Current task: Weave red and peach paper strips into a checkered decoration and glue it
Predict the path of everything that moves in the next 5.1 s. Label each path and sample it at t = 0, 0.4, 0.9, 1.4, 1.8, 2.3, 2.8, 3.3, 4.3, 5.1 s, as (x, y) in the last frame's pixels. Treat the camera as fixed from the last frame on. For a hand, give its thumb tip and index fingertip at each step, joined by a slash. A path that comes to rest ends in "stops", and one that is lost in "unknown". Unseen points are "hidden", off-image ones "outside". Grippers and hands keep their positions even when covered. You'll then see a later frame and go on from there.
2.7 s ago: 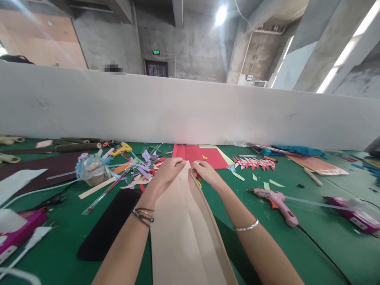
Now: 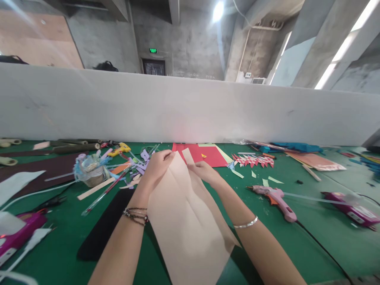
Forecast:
peach paper sheet: (187, 222) (186, 219) (183, 215) (181, 214) (180, 209) (178, 204) (177, 202) (176, 199) (174, 194) (176, 188)
long peach paper strip: (191, 165) (194, 164) (193, 162) (191, 167) (193, 164) (193, 164) (194, 167) (195, 167) (197, 165) (200, 161)
left hand: (174, 153)/(167, 162) (172, 152)/(166, 161) (165, 150)/(159, 159) (162, 149)/(157, 159) (160, 148)/(156, 158) (157, 148)/(152, 157) (154, 147)/(150, 157) (151, 146)/(149, 155) (148, 145)/(145, 154) (149, 150)/(147, 157)
right hand: (188, 166)/(197, 172) (187, 165)/(193, 176) (188, 166)/(199, 175) (187, 169)/(201, 174) (189, 167)/(201, 174) (191, 169)/(202, 174) (189, 171)/(202, 175) (190, 172)/(202, 176) (192, 166)/(200, 174) (197, 164)/(207, 168)

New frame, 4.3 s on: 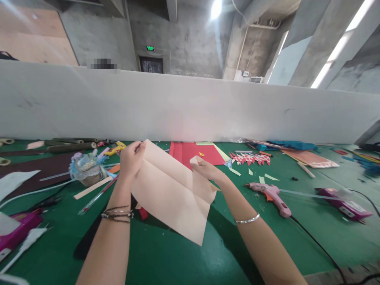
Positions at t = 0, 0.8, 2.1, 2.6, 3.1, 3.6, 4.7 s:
peach paper sheet: (172, 192) (174, 187) (171, 181) (170, 179) (168, 175) (168, 175) (166, 173)
long peach paper strip: (195, 163) (198, 160) (204, 158) (206, 160) (211, 156) (207, 157) (210, 154)
left hand: (145, 143)/(142, 152) (147, 148)/(145, 155) (140, 145)/(139, 150) (138, 144)/(137, 148) (134, 144)/(133, 149) (134, 144)/(133, 149) (131, 144)/(130, 149)
right hand: (190, 164)/(197, 172) (195, 162)/(205, 166) (199, 160)/(211, 163) (198, 162)/(213, 168) (204, 158)/(215, 167) (200, 163)/(214, 169) (205, 159)/(219, 164)

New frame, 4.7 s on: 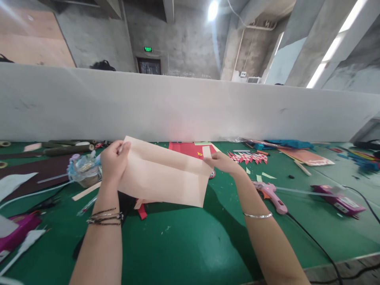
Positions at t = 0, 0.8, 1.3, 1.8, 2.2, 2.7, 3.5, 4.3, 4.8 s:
peach paper sheet: (164, 173) (162, 172) (162, 173) (157, 170) (149, 158) (166, 177) (165, 204) (176, 219) (170, 230)
long peach paper strip: (207, 154) (211, 155) (214, 152) (221, 153) (222, 152) (215, 146) hidden (215, 168) (215, 168)
left hand: (128, 145)/(128, 150) (125, 146)/(124, 151) (124, 145)/(123, 150) (121, 145)/(120, 150) (107, 141)/(108, 146) (126, 140)/(125, 144) (143, 148)/(143, 152) (164, 145)/(164, 139) outside/(193, 237)
right hand: (203, 159)/(216, 163) (205, 159)/(218, 164) (209, 157)/(221, 162) (219, 152)/(224, 159) (220, 152)/(218, 149) (211, 135)/(207, 136) unknown

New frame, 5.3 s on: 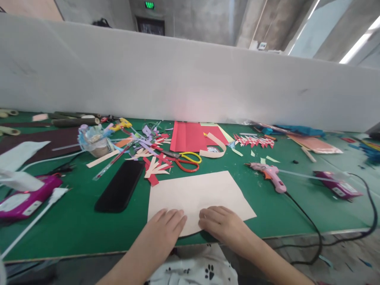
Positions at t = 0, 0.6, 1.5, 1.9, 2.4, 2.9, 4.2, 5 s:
left hand: (178, 229)/(187, 220) (182, 221)/(173, 226) (175, 212)/(165, 222) (162, 214)/(160, 223) (199, 257)/(199, 221) (174, 262)/(176, 226) (164, 257)/(167, 225) (194, 224)/(197, 214)
right hand: (204, 227)/(201, 228) (202, 210)/(204, 214) (201, 207)/(205, 212) (201, 206)/(206, 212) (201, 208)/(206, 212) (201, 207)/(206, 212) (202, 207)/(205, 212) (208, 204)/(209, 208)

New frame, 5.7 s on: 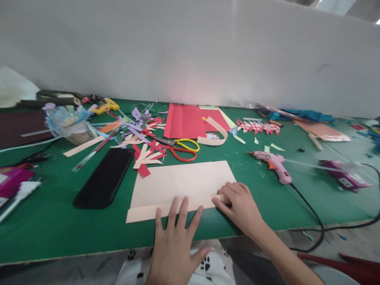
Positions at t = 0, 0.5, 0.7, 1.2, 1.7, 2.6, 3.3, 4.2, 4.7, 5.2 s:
left hand: (203, 239)/(203, 207) (203, 242)/(202, 206) (202, 243)/(202, 207) (202, 242)/(201, 207) (166, 255)/(166, 213) (207, 262)/(207, 211) (194, 268)/(197, 210) (139, 244)/(145, 214) (185, 200)/(180, 207) (181, 199)/(173, 206)
right hand: (215, 198)/(220, 199) (221, 195)/(229, 202) (223, 193)/(231, 202) (224, 191)/(230, 201) (224, 192)/(230, 202) (224, 192)/(227, 199) (208, 239)/(200, 208) (231, 214)/(226, 202) (200, 198)/(199, 201) (230, 185)/(229, 195)

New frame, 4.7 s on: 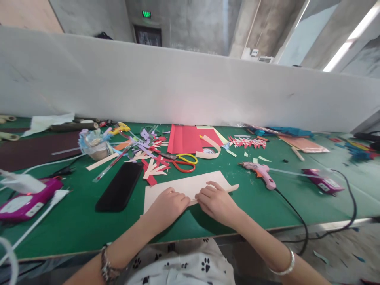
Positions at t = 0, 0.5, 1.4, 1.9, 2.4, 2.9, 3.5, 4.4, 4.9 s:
peach paper sheet: (187, 190) (190, 192) (186, 199) (212, 191) (194, 182) (188, 181) (187, 172) (188, 185) (189, 183)
left hand: (187, 201)/(183, 207) (184, 196)/(178, 204) (194, 189)/(187, 196) (142, 165)/(139, 173) (193, 176)/(184, 179) (180, 170)/(172, 176) (189, 194)/(195, 191) (184, 204)/(184, 207) (184, 200)/(179, 206)
right hand: (199, 199)/(198, 203) (221, 186)/(221, 195) (202, 192)/(209, 197) (231, 177)/(232, 184) (209, 173)/(211, 180) (233, 164)/(231, 174) (208, 198)/(201, 183) (207, 203)/(203, 204) (202, 196)/(204, 200)

